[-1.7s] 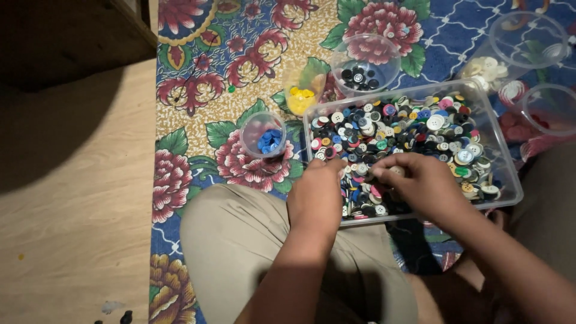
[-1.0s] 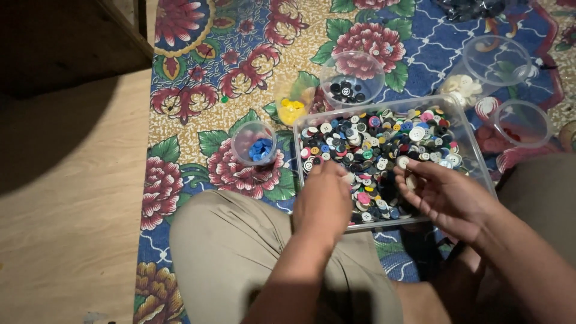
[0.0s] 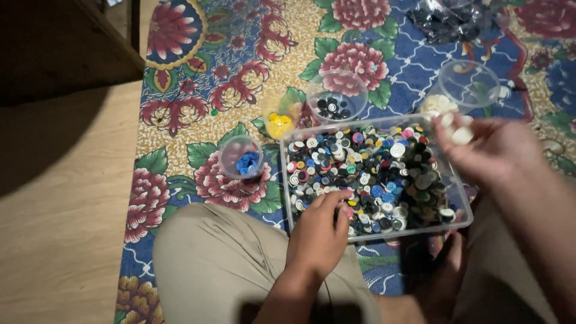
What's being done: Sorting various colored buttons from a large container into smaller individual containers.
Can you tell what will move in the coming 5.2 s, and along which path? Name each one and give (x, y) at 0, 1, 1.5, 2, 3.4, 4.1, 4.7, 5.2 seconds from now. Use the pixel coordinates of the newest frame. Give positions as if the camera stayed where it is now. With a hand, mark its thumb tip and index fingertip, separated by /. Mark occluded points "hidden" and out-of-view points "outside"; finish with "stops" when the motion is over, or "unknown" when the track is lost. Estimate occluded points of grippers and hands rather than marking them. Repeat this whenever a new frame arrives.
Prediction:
left hand: (343, 214)/(349, 195) (337, 215)/(339, 195) (358, 232)/(352, 233) (358, 204)/(355, 198) (320, 215)/(326, 205) (347, 201)/(352, 191) (347, 195)/(342, 192) (344, 213)/(341, 208)
right hand: (476, 125)/(462, 120) (384, 201)/(360, 187) (404, 234)/(383, 228) (411, 207)/(387, 207) (380, 225)/(375, 212) (361, 230)/(366, 224) (383, 222)/(383, 218) (370, 225)/(369, 221)

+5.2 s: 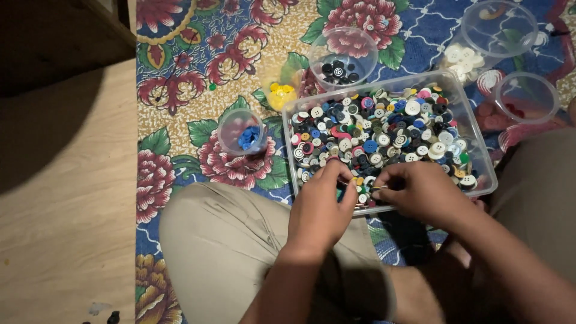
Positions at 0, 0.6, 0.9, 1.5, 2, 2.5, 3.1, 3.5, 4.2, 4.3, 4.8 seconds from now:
small yellow button: (375, 189) (370, 186) (366, 188) (357, 178) (361, 176) hidden hidden hidden hidden hidden hidden
left hand: (351, 187)/(349, 181) (360, 198)/(365, 188) (357, 197)/(363, 188) (351, 184)/(353, 179) (351, 180)/(354, 176) (346, 163)/(347, 165) (289, 98)/(292, 105) (276, 74)/(276, 95) (347, 154)/(343, 154) (361, 173)/(353, 158) (349, 184)/(353, 164)
right hand: (381, 197)/(380, 193) (378, 196)/(380, 193) (378, 200)/(378, 196) (369, 189)/(360, 176) (366, 186)/(362, 163) (381, 159)/(379, 131) (370, 172)/(357, 156) (400, 154)/(389, 135) (400, 141)/(403, 132) (399, 145)/(401, 138) (392, 152)/(388, 145)

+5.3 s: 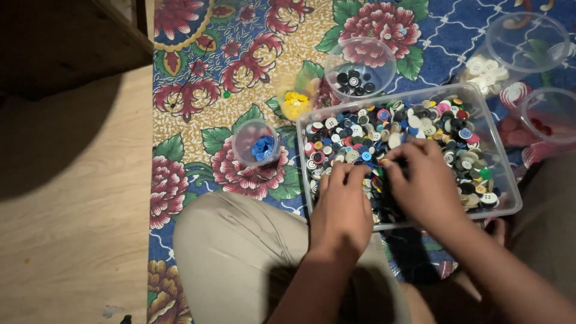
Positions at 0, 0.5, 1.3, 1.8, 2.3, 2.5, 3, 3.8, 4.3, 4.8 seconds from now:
dark yellow button: (382, 163) (373, 178) hidden hidden hidden hidden hidden hidden hidden hidden
black button: hidden hidden hidden hidden hidden hidden (407, 159) (394, 105) hidden hidden
left hand: (359, 197)/(368, 174) (367, 203)/(360, 166) (358, 162)/(336, 129) (357, 172)/(347, 139) (349, 188)/(350, 152) (353, 200)/(357, 163) (353, 209)/(357, 180) (357, 208)/(355, 184) stops
right hand: (388, 167)/(389, 162) (380, 184)/(375, 176) (431, 153)/(432, 143) (417, 151)/(418, 141) (447, 164)/(430, 148) (416, 175)/(403, 162) (417, 171)/(415, 156) (404, 102)/(402, 117) (449, 142)/(441, 128) (451, 170)/(432, 148)

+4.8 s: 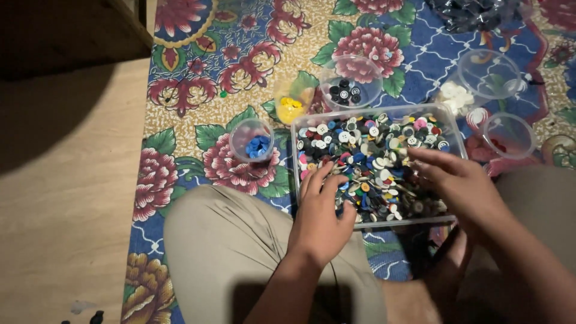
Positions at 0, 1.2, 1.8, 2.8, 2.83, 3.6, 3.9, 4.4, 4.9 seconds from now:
small blue button: hidden (379, 197) (362, 194) hidden hidden hidden hidden hidden hidden
black button: hidden hidden hidden (381, 190) (381, 190) (370, 184) (384, 106) hidden hidden
left hand: (347, 205)/(345, 181) (347, 213)/(352, 190) (356, 205)/(358, 192) (351, 208)/(352, 203) (351, 208)/(352, 201) (350, 197)/(346, 174) (351, 209)/(356, 188) (348, 213)/(352, 193) (348, 214)/(353, 194)
right hand: (426, 172)/(411, 154) (386, 208)/(391, 198) (372, 200)/(367, 176) (388, 195)/(391, 196) (390, 194)/(392, 193) (383, 180)/(366, 177) (405, 106)/(391, 102) (413, 168)/(410, 148) (385, 199)/(363, 179)

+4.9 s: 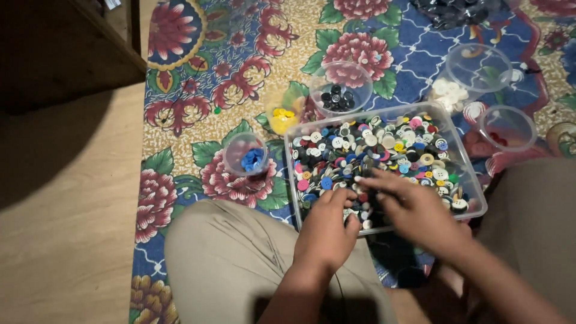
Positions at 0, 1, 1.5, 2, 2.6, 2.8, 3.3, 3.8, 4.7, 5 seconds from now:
large black button: hidden (410, 160) (418, 156) (420, 162) (419, 159) (416, 158) (425, 160) hidden hidden hidden
left hand: (350, 219)/(354, 199) (350, 220)/(352, 199) (350, 221)/(352, 199) (351, 220)/(354, 198) (360, 223)/(365, 206) (361, 223)/(365, 206) (362, 225)/(365, 208) (365, 215)/(365, 191) (359, 190)/(362, 167) (347, 208)/(350, 194)
right hand: (387, 202)/(363, 183) (412, 170)/(422, 158) (425, 165)/(426, 158) (430, 166)/(426, 165) (430, 170)/(421, 153) (435, 169)/(420, 151) (435, 165)/(429, 156) (381, 112)/(376, 107) (427, 188)/(412, 174) (374, 221)/(371, 213)

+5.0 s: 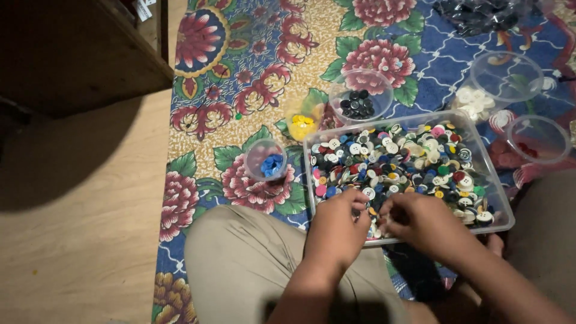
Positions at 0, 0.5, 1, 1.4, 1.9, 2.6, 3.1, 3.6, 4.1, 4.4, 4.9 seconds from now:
cream buttons: hidden hidden (426, 191) hidden hidden (385, 212) (407, 194) (418, 182) (434, 195) (418, 204) (419, 198)
white button: hidden hidden hidden hidden hidden hidden hidden hidden (372, 209) (394, 205) (406, 178)
left hand: (361, 216)/(365, 202) (366, 234)/(373, 220) (377, 205)/(378, 202) (364, 188)/(366, 186) (343, 222)/(348, 221) (353, 239)/(356, 222) (349, 233)/(348, 214) (347, 232)/(352, 222) (370, 212)/(366, 199) (392, 206)/(393, 196) (400, 181)/(397, 178)
right hand: (389, 230)/(386, 222) (426, 201)/(414, 196) (420, 197)/(411, 187) (397, 201)/(384, 194) (384, 234)/(379, 224) (395, 211)/(385, 216) (417, 196)/(406, 196) (432, 187)/(419, 189) (450, 191)/(428, 176) (429, 192)/(408, 187) (429, 188)/(407, 183)

